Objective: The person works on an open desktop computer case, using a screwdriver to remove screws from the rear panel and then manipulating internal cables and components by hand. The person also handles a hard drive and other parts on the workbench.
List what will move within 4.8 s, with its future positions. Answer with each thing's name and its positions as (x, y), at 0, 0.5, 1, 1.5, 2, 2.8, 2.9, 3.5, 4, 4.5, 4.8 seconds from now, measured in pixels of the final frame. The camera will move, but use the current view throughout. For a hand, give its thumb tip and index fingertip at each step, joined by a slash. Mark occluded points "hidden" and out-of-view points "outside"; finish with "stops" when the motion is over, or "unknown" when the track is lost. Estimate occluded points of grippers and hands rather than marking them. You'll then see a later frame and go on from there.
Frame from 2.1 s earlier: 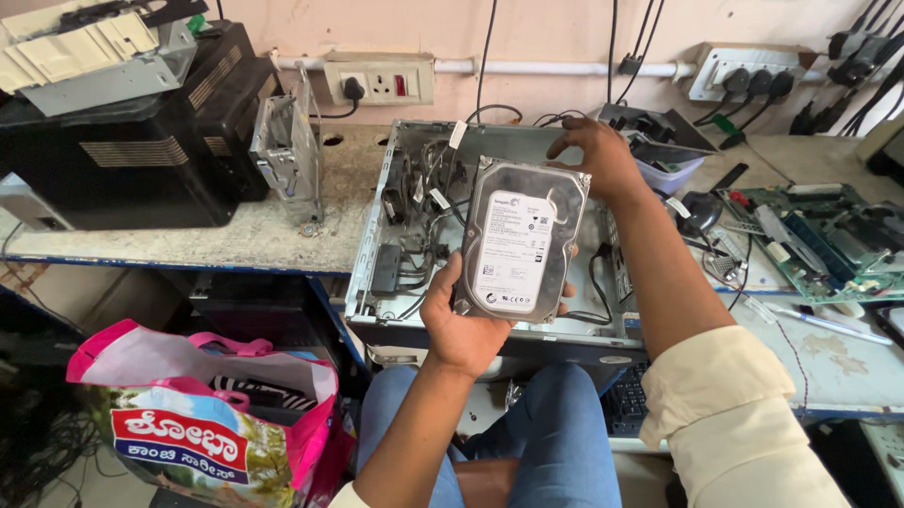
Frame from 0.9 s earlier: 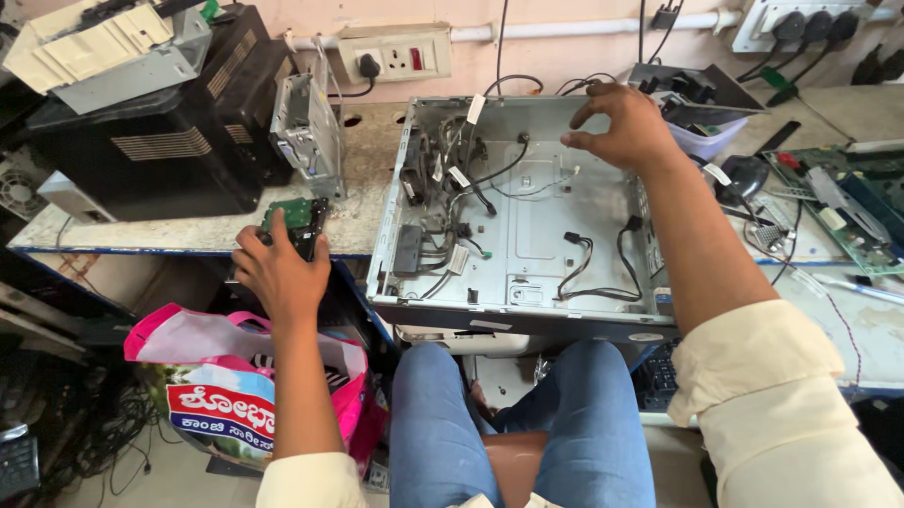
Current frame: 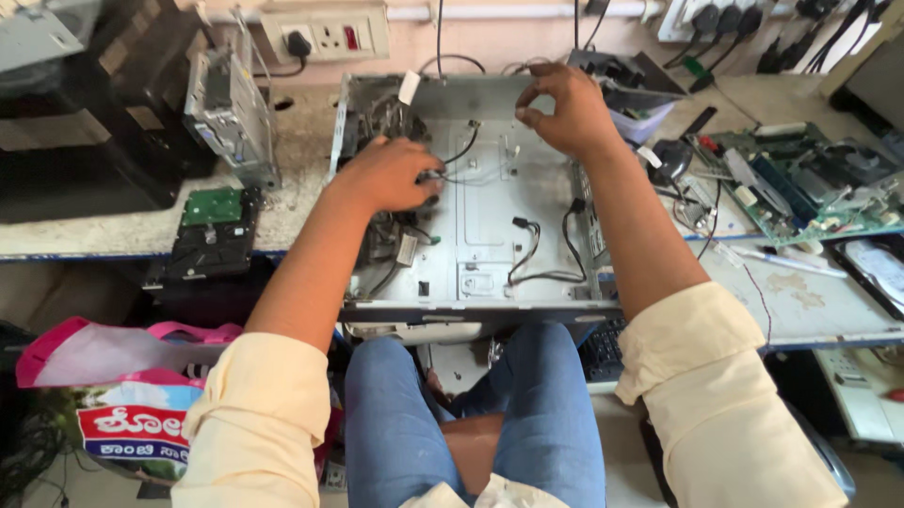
black SATA power cable: (548, 254) (548, 254) (548, 254) (548, 254) (548, 254) (526, 255) (514, 233) (506, 193) (526, 191) (762, 209) (826, 269)
bundle of black wires with white tags: (403, 176) (391, 173) (390, 182) (394, 189) (399, 194) (392, 187) (392, 185) (388, 189) (384, 181) (405, 178) (400, 179)
left hand: (435, 191)/(437, 171) (439, 141)/(417, 170) (404, 193)/(454, 156) (428, 222)/(456, 190) (419, 213)/(410, 206) (413, 210)/(406, 205) (414, 211)/(407, 203) (410, 212)/(406, 202) (410, 207)/(403, 197) stops
right hand: (522, 120)/(523, 109) (519, 116)/(524, 107) (518, 117)/(523, 107) (519, 118)/(524, 108) (520, 121)/(527, 108) (526, 254)/(532, 218) (522, 234)/(526, 210) (528, 177)/(547, 151) (532, 174)/(556, 139) (754, 193)/(801, 166) (834, 254)/(847, 230)

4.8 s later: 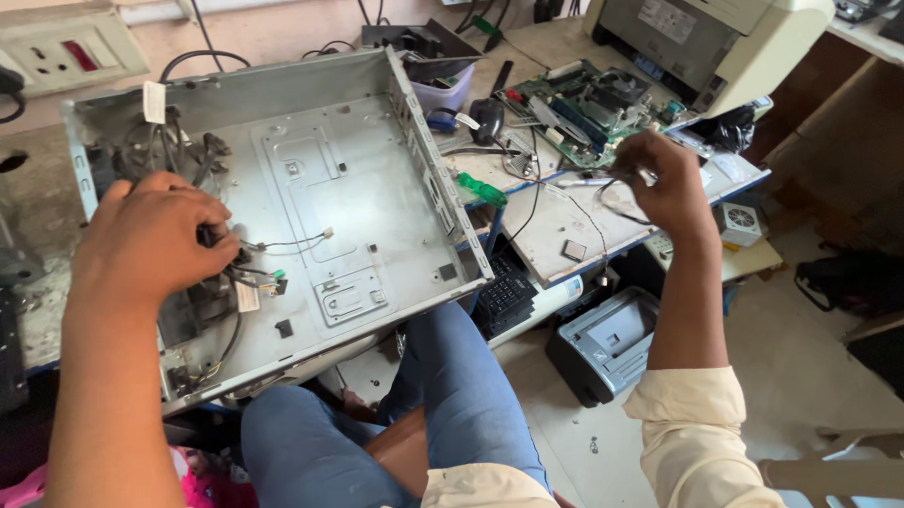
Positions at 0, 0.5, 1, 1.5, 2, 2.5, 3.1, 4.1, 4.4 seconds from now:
open desktop computer case: (282, 219) (282, 219) (282, 219) (282, 219) (282, 219) (282, 219) (282, 219) (303, 220) (306, 226)
black SATA power cable: (619, 195) (612, 207) (577, 214) stops
clear-handled screwdriver: (545, 114) (545, 114) (545, 114) (535, 110) (568, 217) (550, 233) (550, 233) hidden hidden
left hand: (234, 249)/(220, 234) (229, 248)/(218, 230) (238, 244)/(227, 222) (234, 244)/(219, 231) (239, 241)/(228, 216) (238, 242)/(226, 221) (237, 246)/(222, 236) (178, 163)/(174, 161) (197, 115)/(193, 112)
right hand: (622, 173)/(624, 151) (629, 204)/(628, 182) (580, 143)/(579, 123) (542, 129)/(544, 111) (596, 209)/(590, 202) (575, 204)/(590, 200) (520, 135)/(518, 126) (371, 108)/(363, 98) (369, 110)/(363, 100)

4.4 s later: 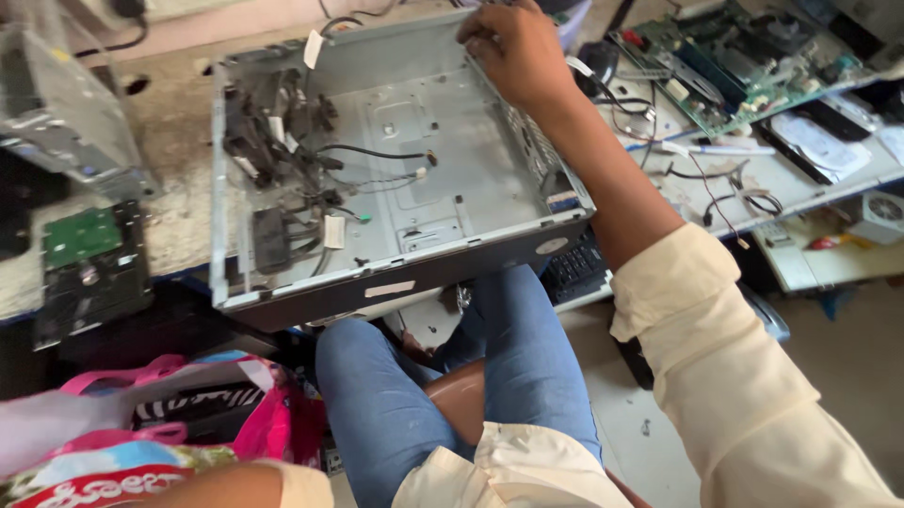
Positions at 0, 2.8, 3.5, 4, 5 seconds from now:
open desktop computer case: (395, 169) (430, 187) (388, 166) (375, 178) (394, 195)
small metal bracket: hidden (490, 37) (470, 66) (481, 62) (502, 63)
left hand: (306, 40)/(302, 37) (471, 65)/(461, 44) (466, 82)/(457, 75) (481, 83)/(470, 82) (506, 73)/(500, 64)
right hand: (472, 46)/(467, 35) (503, 57)/(504, 44) (479, 60)/(478, 42) (513, 35)/(522, 13) (521, 44)/(523, 34)

